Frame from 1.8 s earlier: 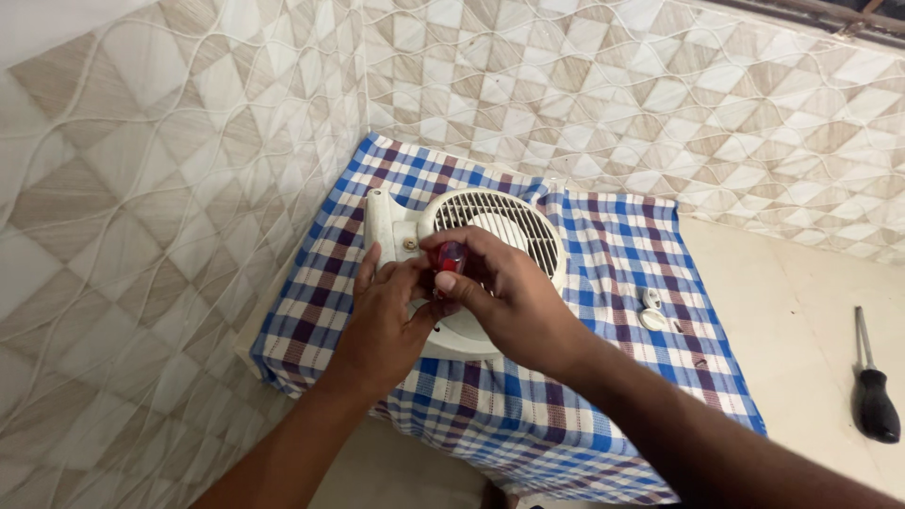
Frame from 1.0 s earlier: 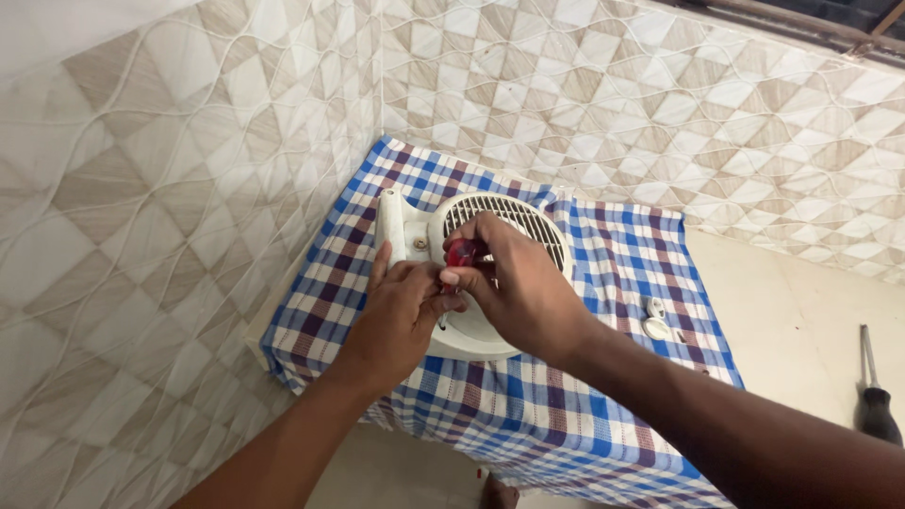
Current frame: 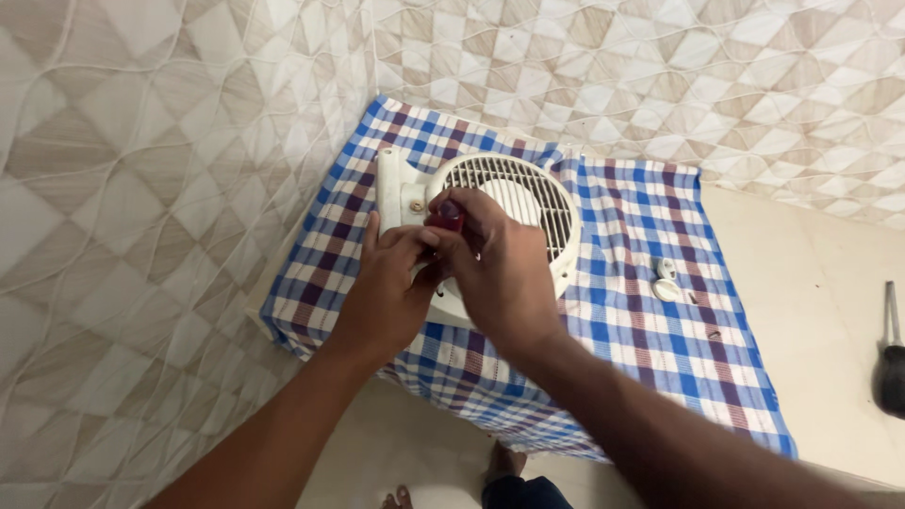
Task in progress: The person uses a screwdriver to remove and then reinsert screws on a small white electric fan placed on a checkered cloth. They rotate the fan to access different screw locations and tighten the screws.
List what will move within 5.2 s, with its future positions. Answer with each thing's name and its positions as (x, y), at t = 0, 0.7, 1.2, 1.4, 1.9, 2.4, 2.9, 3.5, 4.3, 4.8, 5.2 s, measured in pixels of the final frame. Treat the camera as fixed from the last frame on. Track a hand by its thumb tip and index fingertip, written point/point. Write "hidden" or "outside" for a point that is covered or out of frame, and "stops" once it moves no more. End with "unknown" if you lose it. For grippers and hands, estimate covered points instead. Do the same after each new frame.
red-handled screwdriver: (444, 226) (462, 223) (448, 228) (456, 225) (449, 226) (449, 224) (444, 226) (453, 227) (454, 226) (457, 226) (468, 226)
left hand: (448, 260)/(451, 243) (456, 276)/(442, 256) (466, 268)/(455, 234) (467, 264)/(450, 220) (469, 265)/(457, 224) (463, 262)/(451, 240) (456, 265)/(457, 233) (451, 265)/(453, 245) (468, 265)/(465, 232) (454, 261)/(458, 225) (469, 269)/(459, 256)
right hand: (432, 233)/(441, 206) (448, 229)/(428, 196) (440, 232)/(418, 199) (447, 229)/(440, 208) (438, 223)/(433, 205) (442, 225)/(438, 204) (439, 230)/(421, 202) (439, 223)/(443, 212) (447, 237)/(437, 217) (444, 234)/(452, 203) (457, 233)/(452, 214)

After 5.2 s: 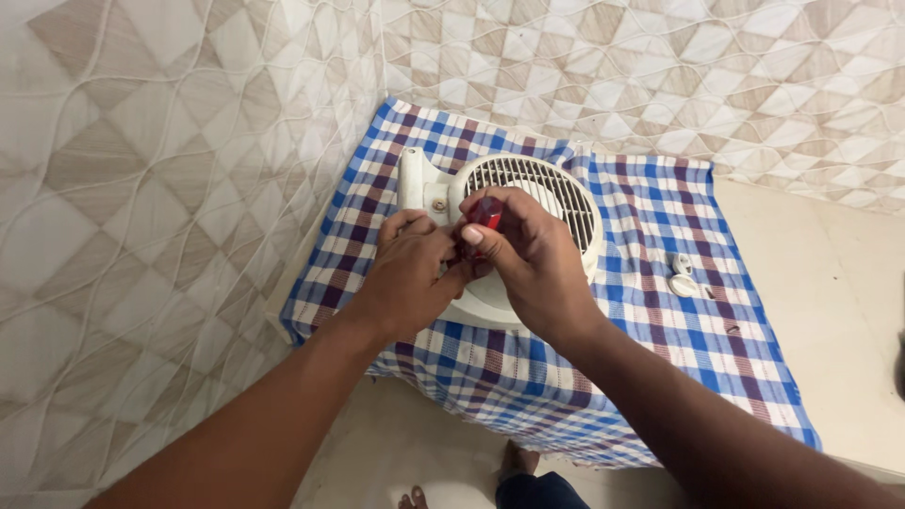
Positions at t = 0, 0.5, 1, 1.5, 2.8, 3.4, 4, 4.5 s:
red-handled screwdriver: (482, 226) (515, 216) (605, 233) (748, 258) outside (740, 220) (580, 175) (484, 191)
small metal screw: (733, 329) (733, 329) hidden hidden hidden (558, 302) (446, 269) (404, 251)
left hand: (483, 268)/(472, 255) (486, 283)/(473, 214) (426, 208)/(428, 179) (493, 208)/(485, 195) (727, 325)/(714, 324) (546, 289)/(531, 292) (461, 262)/(452, 264) (443, 250)/(437, 240)
right hand: (471, 233)/(466, 214) (516, 200)/(515, 180) (632, 193)/(626, 179) (774, 228)/(768, 216) outside (783, 183)/(766, 178) (613, 135)/(608, 119) (482, 154)/(499, 136)

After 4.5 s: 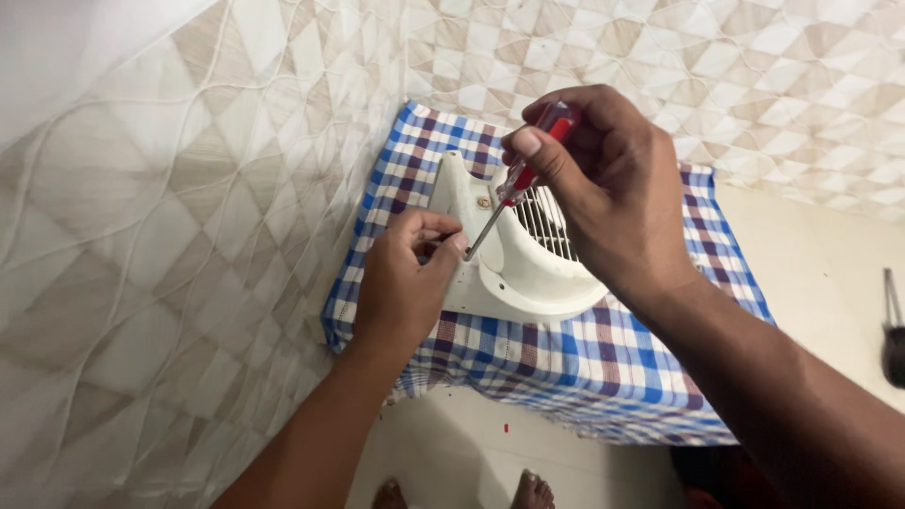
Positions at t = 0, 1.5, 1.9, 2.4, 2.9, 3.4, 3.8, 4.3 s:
red-handled screwdriver: (519, 178) (459, 225) (456, 221) (558, 152) (553, 148) (514, 164) (474, 205) (472, 218)
small metal screw: (441, 239) hidden hidden hidden (401, 239) (407, 240) (406, 246) hidden
left hand: (463, 238)/(454, 228) (439, 223)/(440, 223) (431, 229)/(440, 225) (451, 243)/(453, 227) (447, 251)/(448, 240) (447, 262)/(446, 231) (449, 276)/(449, 242) (483, 249)/(458, 248)
right hand: (522, 141)/(533, 123) (425, 223)/(481, 224) (443, 225)/(450, 190) (585, 105)/(598, 76) (578, 100)/(598, 76) (541, 124)/(555, 98) (470, 193)/(481, 160) (454, 204)/(486, 197)

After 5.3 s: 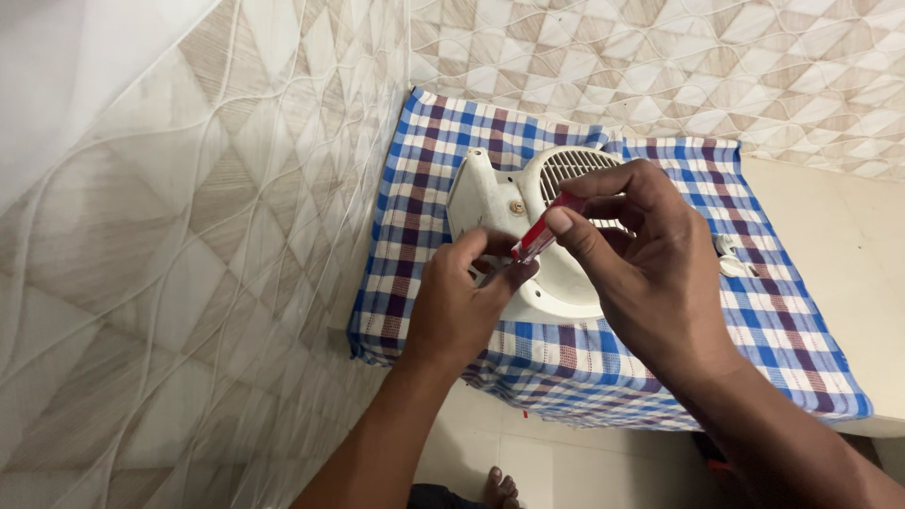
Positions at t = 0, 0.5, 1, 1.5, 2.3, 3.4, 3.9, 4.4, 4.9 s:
left hand: (538, 261)/(521, 242) (552, 248)/(529, 230) (551, 255)/(527, 227) (544, 248)/(521, 228) (559, 262)/(518, 236) (553, 245)/(525, 236) (561, 257)/(521, 222) (539, 247)/(531, 234) (551, 254)/(519, 231)
right hand: (552, 219)/(569, 197) (540, 204)/(573, 176) (569, 205)/(549, 181) (545, 200)/(575, 196) (551, 204)/(549, 199) (549, 207)/(574, 201) (552, 206)/(550, 188) (572, 199)/(542, 183) (551, 214)/(554, 198)

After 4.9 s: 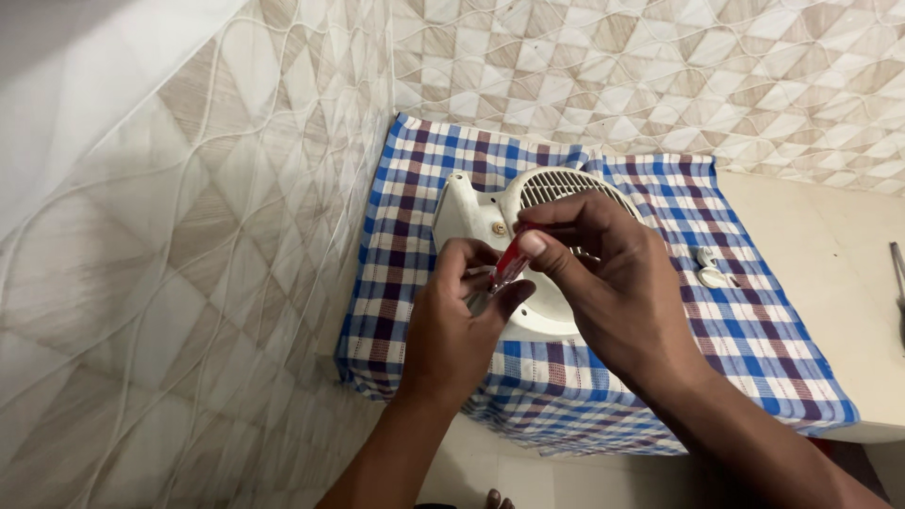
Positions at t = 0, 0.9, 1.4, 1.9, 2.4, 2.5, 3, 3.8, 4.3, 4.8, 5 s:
red-handled screwdriver: (511, 260) (514, 261) (515, 257) (516, 253) (519, 253) (519, 251) (521, 252) (527, 247) (520, 255) (527, 253) (528, 251)
left hand: (529, 280)/(499, 258) (523, 279)/(504, 261) (525, 284)/(497, 253) (506, 273)/(507, 256) (518, 277)/(501, 259) (512, 275)/(507, 257) (520, 282)/(500, 262) (512, 271)/(499, 259) (493, 261)/(512, 265) (506, 264)/(516, 264) (509, 264)/(517, 260)
right hand: (525, 243)/(528, 227) (524, 241)/(543, 224) (527, 253)/(534, 229) (537, 260)/(531, 228) (522, 265)/(530, 230) (525, 262)/(520, 220) (509, 251)/(536, 237) (517, 249)/(538, 236) (522, 263)/(519, 224) stops

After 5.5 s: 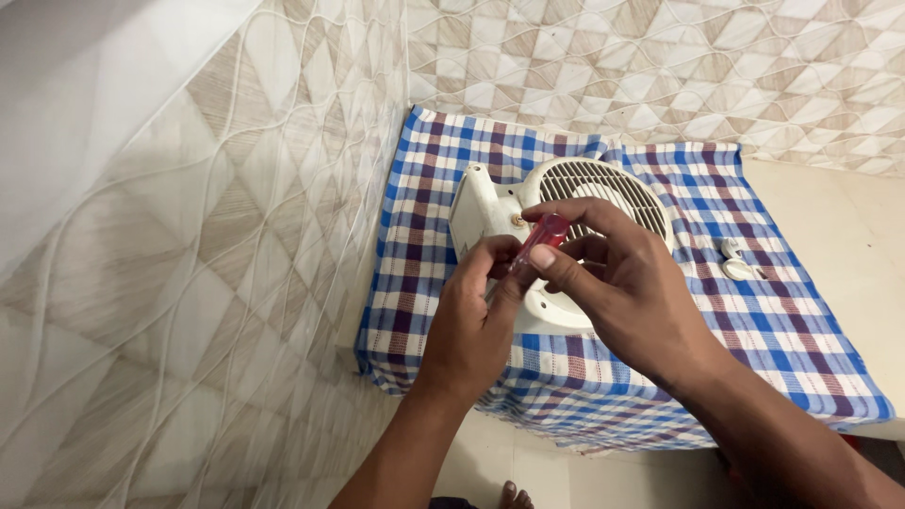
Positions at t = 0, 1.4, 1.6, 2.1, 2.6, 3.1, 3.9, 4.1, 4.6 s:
left hand: (526, 261)/(526, 250) (531, 269)/(521, 256) (521, 265)/(521, 252) (520, 272)/(522, 262) (519, 259)/(527, 256) (542, 280)/(520, 261) (527, 268)/(524, 255) stops
right hand: (536, 255)/(532, 222) (531, 251)/(543, 229) (538, 251)/(527, 211) (537, 256)/(542, 235) (539, 253)/(535, 219) (529, 252)/(544, 240) (538, 250)/(526, 218) (536, 252)/(523, 214) (538, 254)/(523, 228)

